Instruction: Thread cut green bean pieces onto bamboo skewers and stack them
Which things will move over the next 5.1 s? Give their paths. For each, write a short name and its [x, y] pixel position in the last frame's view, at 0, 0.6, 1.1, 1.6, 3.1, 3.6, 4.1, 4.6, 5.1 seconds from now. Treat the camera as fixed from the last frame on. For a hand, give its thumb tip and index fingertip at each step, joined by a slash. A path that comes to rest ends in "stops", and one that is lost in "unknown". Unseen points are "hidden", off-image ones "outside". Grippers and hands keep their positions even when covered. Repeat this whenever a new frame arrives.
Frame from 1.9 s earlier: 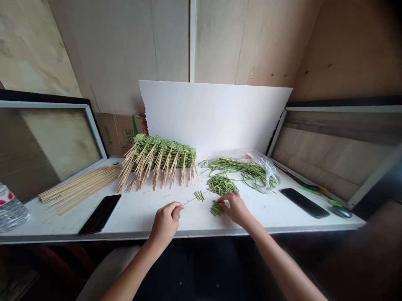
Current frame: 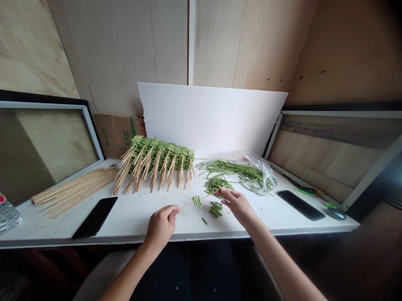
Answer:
cut green bean piece: [219, 192] [217, 193] [218, 192] [216, 193] [203, 199] [196, 193] [201, 198] stops
cut green bean piece: [204, 221] [204, 221] [204, 221] [204, 221] [204, 221] [203, 221] [220, 193] stops
right hand: [223, 189]/[219, 191] [220, 189]/[217, 190] [221, 189]/[219, 190] [218, 192]/[216, 191] [207, 201]/[205, 200] [203, 220]/[203, 223] [225, 187]/[220, 190] [226, 187]/[220, 189] [222, 189]/[219, 189]

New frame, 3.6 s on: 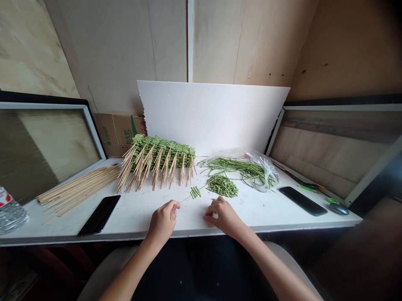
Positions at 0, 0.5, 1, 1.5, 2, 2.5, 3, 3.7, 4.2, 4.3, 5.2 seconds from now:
bamboo skewer with bean pieces: [189, 196] [194, 198] [194, 201] [194, 202] [194, 203] [198, 203] [192, 198] [195, 199] stops
cut green bean piece: [198, 191] [203, 195] [205, 197] [204, 197] [205, 198] hidden hidden hidden hidden hidden hidden
cut green bean piece: [205, 217] [222, 190] [219, 190] [221, 189] [219, 190] [210, 196] [200, 190] [205, 194] stops
left hand: [174, 207]/[179, 209] [178, 208]/[182, 213] [178, 209]/[182, 214] [178, 210]/[182, 215] [178, 211]/[183, 217] [182, 211]/[187, 217] [178, 206]/[181, 212] stops
right hand: [206, 217]/[205, 220] [227, 184]/[222, 187] [227, 184]/[222, 186] [224, 186]/[220, 186] [221, 189]/[217, 190] [214, 194]/[209, 193] unknown

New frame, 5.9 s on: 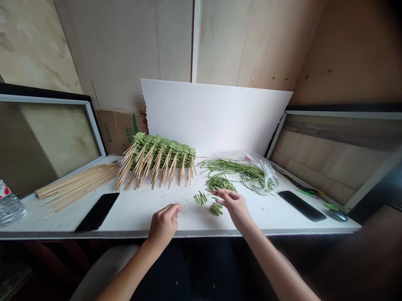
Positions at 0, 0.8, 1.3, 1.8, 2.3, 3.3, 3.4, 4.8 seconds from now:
cut green bean piece: [214, 193] [203, 191] [203, 190] [205, 189] [208, 192] [207, 193] [207, 194] hidden
cut green bean piece: [215, 198] [215, 198] [214, 196] [219, 190] stops
left hand: [173, 212]/[183, 211] [175, 206]/[179, 209] [174, 203]/[178, 207] [174, 203]/[179, 205] [177, 205]/[182, 209] [178, 206]/[182, 209] [177, 206]/[182, 209] [172, 210]/[183, 208]
right hand: [218, 192]/[215, 193] [222, 198]/[218, 198] [212, 195]/[213, 196] [223, 189]/[221, 188] [226, 186]/[223, 187] [227, 188]/[225, 185] [228, 188]/[225, 185] [225, 188]/[223, 189]

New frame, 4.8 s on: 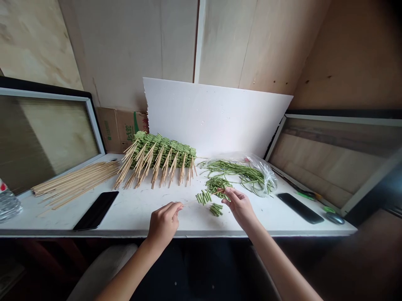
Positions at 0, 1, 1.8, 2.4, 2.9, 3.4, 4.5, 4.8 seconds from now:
cut green bean piece: hidden hidden [224, 194] [218, 193] [220, 194] [222, 193] [221, 198] [214, 199]
right hand: [226, 189]/[224, 190] [220, 193]/[216, 192] [225, 192]/[223, 192] [228, 188]/[224, 189] [228, 188]/[225, 190] [227, 189]/[224, 191] [221, 196]/[219, 195] [216, 199]/[213, 200]

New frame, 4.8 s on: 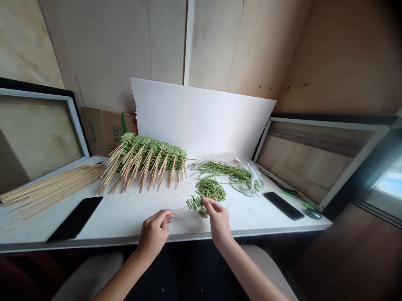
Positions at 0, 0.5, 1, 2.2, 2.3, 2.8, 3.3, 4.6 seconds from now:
cut green bean piece: hidden hidden [208, 204] [208, 197] [207, 197] [208, 194] [208, 195] [205, 198]
left hand: [164, 217]/[173, 215] [163, 210]/[168, 213] [164, 211]/[169, 214] [160, 215]/[170, 213] [159, 216]/[170, 213] [156, 216]/[168, 211] [155, 218]/[168, 212] [157, 215]/[168, 214]
right hand: [203, 200]/[201, 202] [205, 203]/[207, 205] [207, 203]/[207, 205] [214, 193]/[212, 195] [213, 193]/[211, 194] [212, 192]/[210, 190] [210, 193]/[208, 194] [211, 196]/[208, 195]

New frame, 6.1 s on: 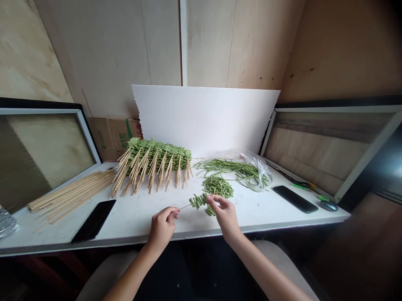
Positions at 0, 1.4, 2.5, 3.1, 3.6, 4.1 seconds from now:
cut green bean piece: hidden [213, 192] [213, 192] [208, 197] [205, 190] hidden
cut green bean piece: hidden hidden hidden hidden [215, 209] [219, 191]
left hand: [173, 210]/[179, 213] [175, 211]/[180, 215] [173, 213]/[181, 215] [168, 216]/[179, 211] [171, 210]/[177, 210] [173, 210]/[179, 212]
right hand: [210, 195]/[208, 199] [221, 188]/[217, 188] [219, 190]/[216, 190] [211, 195]/[209, 195] [217, 208]/[215, 208] [220, 189]/[217, 189]

